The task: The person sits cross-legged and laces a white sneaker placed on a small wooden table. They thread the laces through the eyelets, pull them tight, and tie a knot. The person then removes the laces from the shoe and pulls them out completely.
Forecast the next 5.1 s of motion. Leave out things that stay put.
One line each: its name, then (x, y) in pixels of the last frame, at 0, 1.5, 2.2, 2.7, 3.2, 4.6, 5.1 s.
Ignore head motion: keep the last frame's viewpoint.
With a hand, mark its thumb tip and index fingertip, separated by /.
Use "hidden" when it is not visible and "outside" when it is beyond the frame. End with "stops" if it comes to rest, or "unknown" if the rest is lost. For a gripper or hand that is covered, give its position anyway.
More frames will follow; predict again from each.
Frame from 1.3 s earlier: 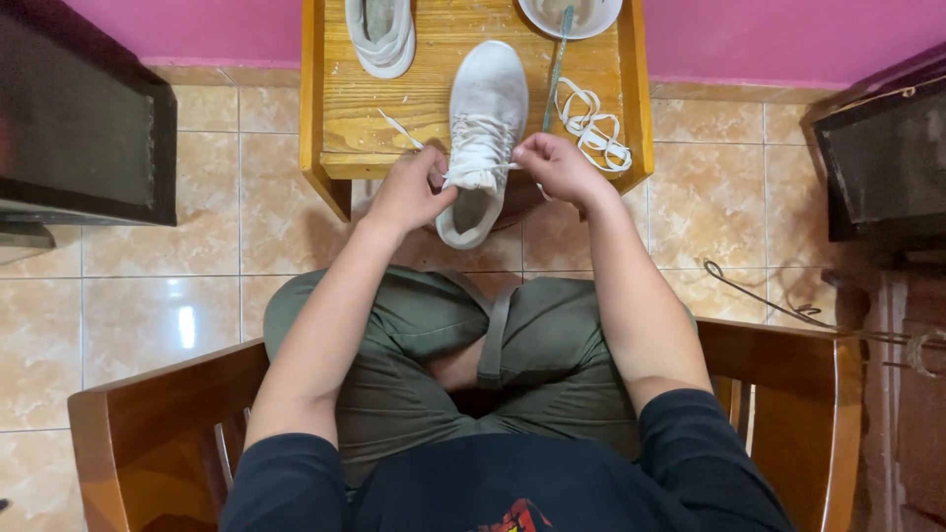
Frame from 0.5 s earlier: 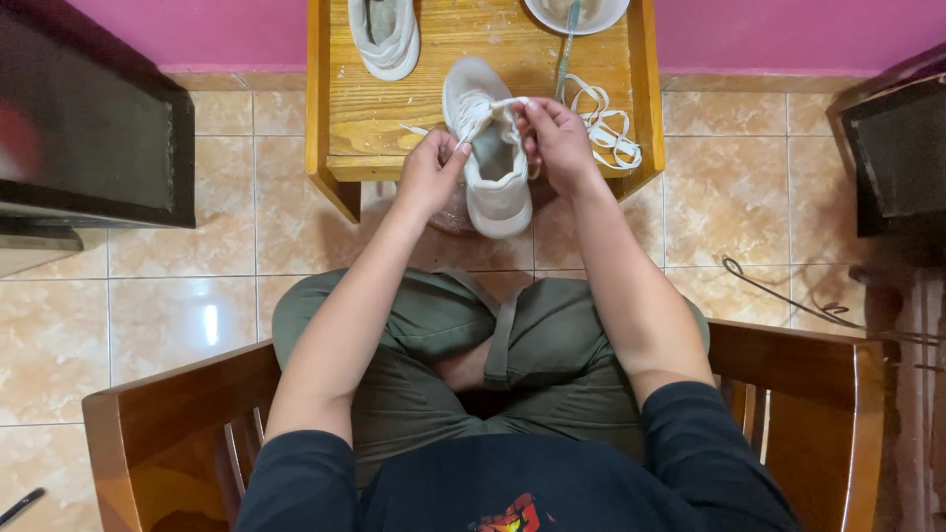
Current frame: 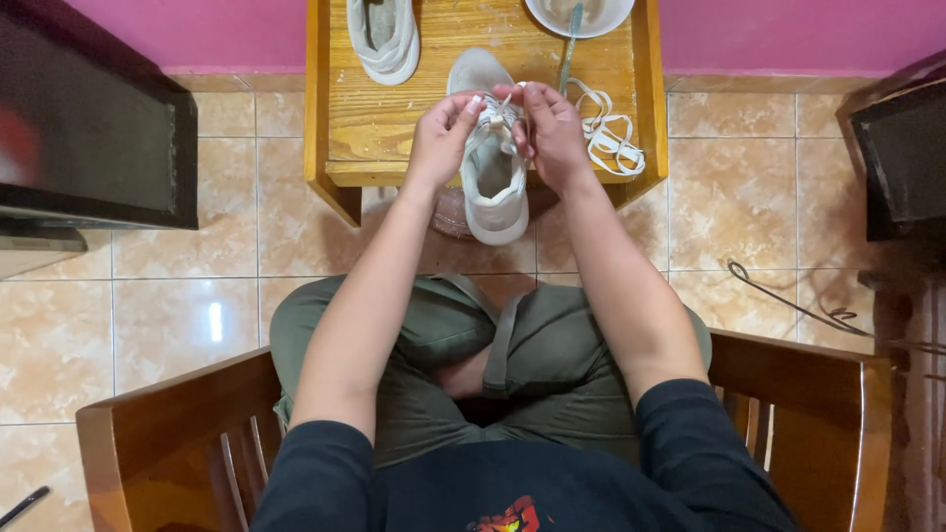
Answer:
left hand: (476, 103)/(484, 102) (494, 109)/(483, 104) (491, 94)/(482, 98) (486, 90)/(479, 103) (445, 102)/(443, 109) unknown
right hand: (526, 85)/(511, 95) (496, 102)/(495, 97) (495, 107)/(489, 108) (485, 117)/(484, 98) (519, 109)/(520, 115) (535, 174)/(547, 153) (536, 179)/(545, 152)

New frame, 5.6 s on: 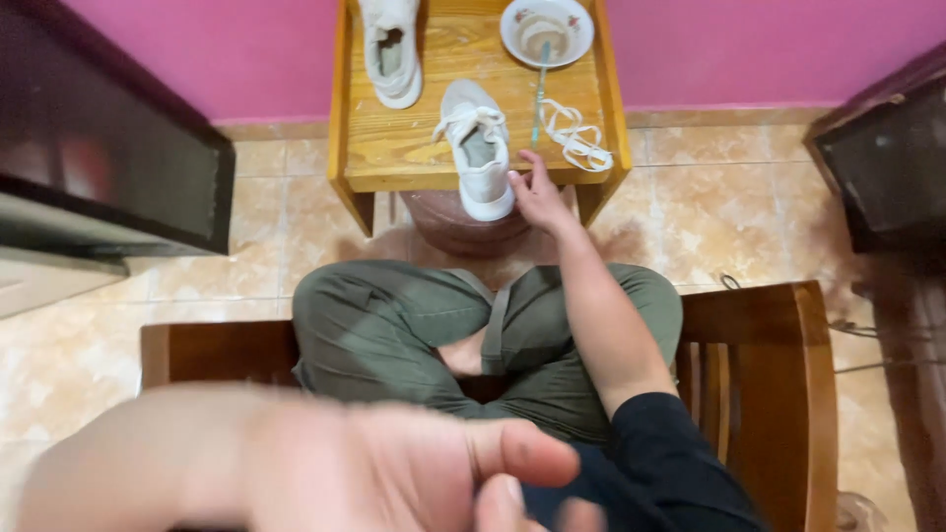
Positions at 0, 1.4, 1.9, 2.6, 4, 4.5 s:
white sneaker: (476, 148) (478, 130) (470, 28) (469, 43) (469, 60) (469, 60)
white sneaker: (392, 44) (392, 44) (392, 44) (392, 44) (443, 137) (430, 126)
right hand: (511, 175)/(520, 155) (480, 177)/(500, 164) (446, 67)/(466, 57) (442, 97)/(463, 53) (455, 231)/(469, 211) (460, 207)/(464, 177)

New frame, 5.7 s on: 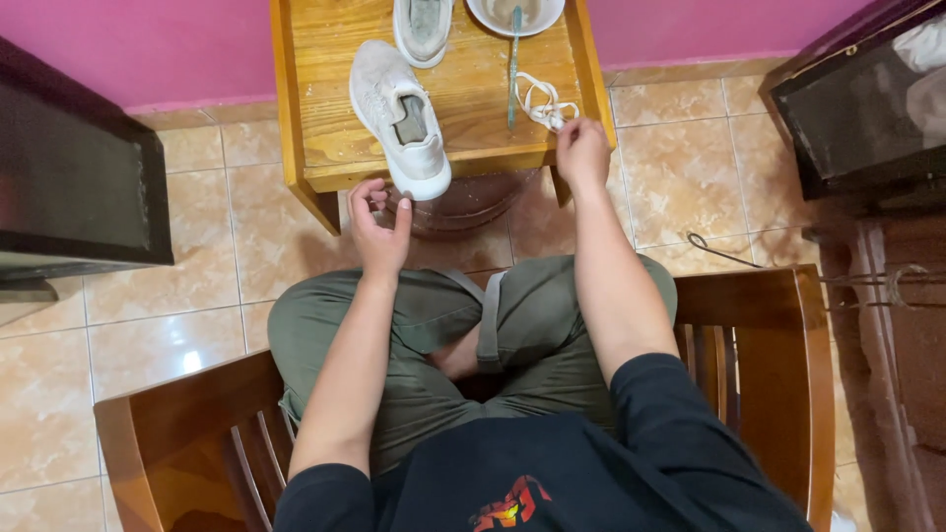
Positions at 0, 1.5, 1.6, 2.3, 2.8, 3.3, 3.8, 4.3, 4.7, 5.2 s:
white sneaker: (399, 118) (399, 118) (399, 118) (399, 118) (399, 118) (399, 118) (399, 118) (396, 115) (408, 145) (413, 149)
white shoelace: (545, 105) (648, 196) (628, 208) (640, 268) (617, 227) (521, 286) (503, 222) (512, 220) (509, 218) (481, 219)
left hand: (406, 199)/(378, 181) (302, 349)/(327, 359) (383, 345)/(393, 340) (421, 350)/(429, 365) (317, 352)/(334, 373) (500, 288)/(492, 287) (479, 190)/(472, 165) (440, 204)/(424, 182) (428, 241)/(416, 220) (425, 236)/(408, 207)
right hand: (566, 129)/(565, 131) (784, 134)/(800, 107) (696, 175)/(698, 164) outside/(923, 205) (927, 132)/(925, 113) (568, 242)/(557, 184) (498, 205)/(494, 204) (499, 179)/(489, 194) (499, 170)/(485, 167) (457, 155)/(448, 145)

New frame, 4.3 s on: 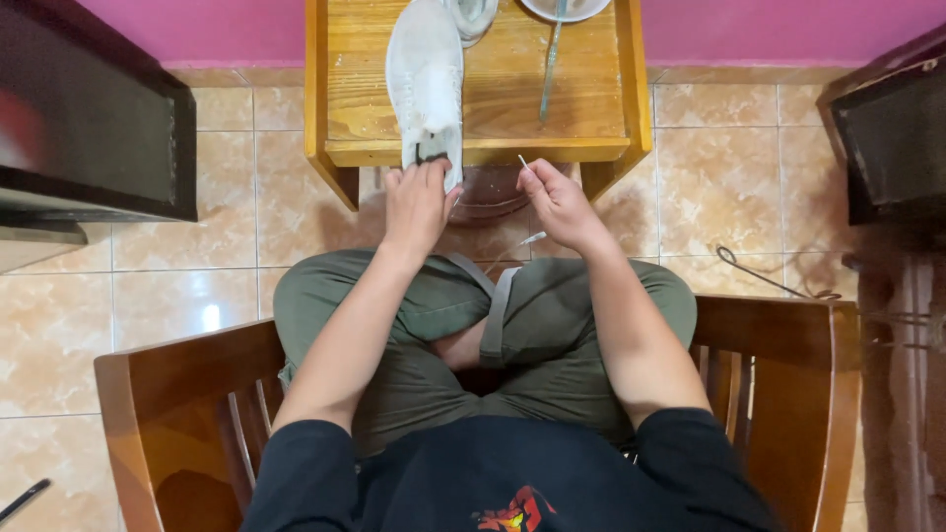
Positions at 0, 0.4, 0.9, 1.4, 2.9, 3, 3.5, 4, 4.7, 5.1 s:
white sneaker: (427, 92) (436, 125) (439, 130) (433, 123) (435, 131) (436, 130) (436, 132) (434, 130) (434, 128) (436, 123)
white shoelace: (535, 214) (532, 212) (504, 209) (504, 197) (507, 200) (507, 200) (505, 201) (498, 201) (488, 207) (420, 201)
left hand: (462, 189)/(448, 165) (446, 227)/(436, 203) (444, 221)/(429, 189) (445, 190)/(430, 202) (446, 191)/(434, 196) stops
right hand: (527, 171)/(515, 185) (528, 161)/(513, 156) (485, 140)/(478, 129) (476, 128)/(472, 122) (478, 132)/(479, 133) (476, 131)/(478, 133) (480, 134)/(479, 133) (473, 138)/(468, 137) (454, 141)/(455, 139) (346, 345)/(345, 340)

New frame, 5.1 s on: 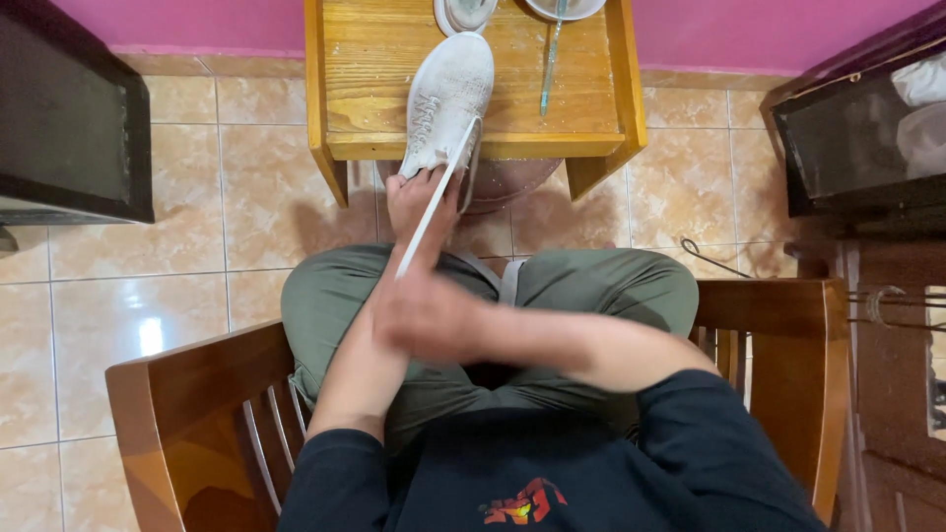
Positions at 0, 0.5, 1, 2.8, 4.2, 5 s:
white sneaker: (446, 112) (446, 116) (448, 116) (440, 121) (435, 135) (443, 140)
white shoelace: (442, 189) (451, 221) (460, 234) (578, 116) (476, 162) (480, 165)
left hand: (456, 178)/(446, 182) (457, 180)/(442, 183) (461, 178)/(441, 188) (442, 174)/(443, 181) (462, 199)/(445, 152) (422, 173)/(433, 126)
right hand: (386, 335)/(380, 332) (434, 292)/(432, 290) (484, 155)/(497, 135) outside (459, 111)/(451, 106) (466, 107)/(456, 97)

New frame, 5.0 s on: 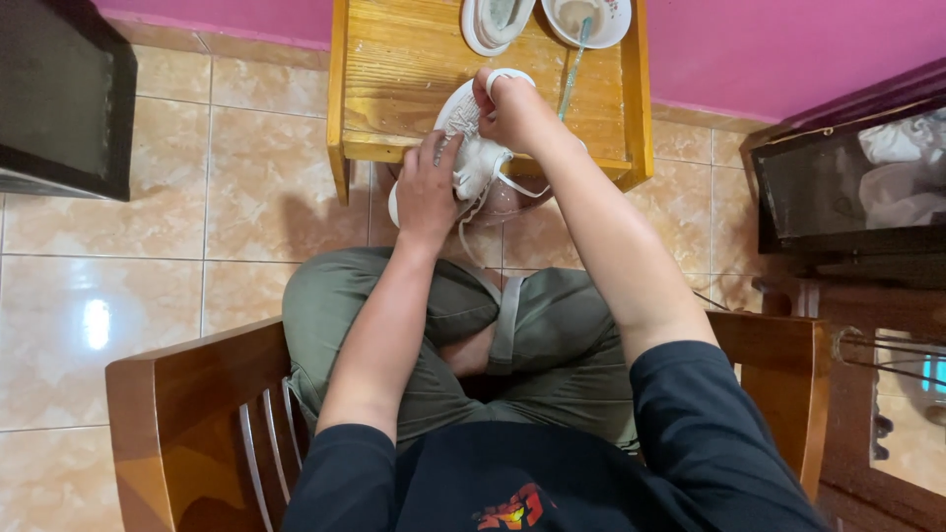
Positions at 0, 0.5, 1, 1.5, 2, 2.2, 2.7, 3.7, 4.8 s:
white shoelace: (506, 177) (512, 176) (517, 177) (519, 177) (518, 178) (517, 178) (517, 178) (507, 181) (443, 190)
left hand: (440, 179)/(459, 134) (451, 178)/(467, 145) (454, 185)/(462, 147) (450, 172)/(471, 142) (453, 180)/(471, 139) (449, 182)/(467, 134) (446, 179)/(470, 133) (450, 168)/(453, 137) (461, 173)/(403, 147)
right hand: (494, 118)/(486, 108) (476, 112)/(478, 112) (502, 115)/(485, 119) (493, 116)/(482, 107) (487, 119)/(478, 106) (474, 123)/(475, 101) (473, 122)/(470, 123) (517, 267)/(511, 257) (491, 265)/(482, 260)

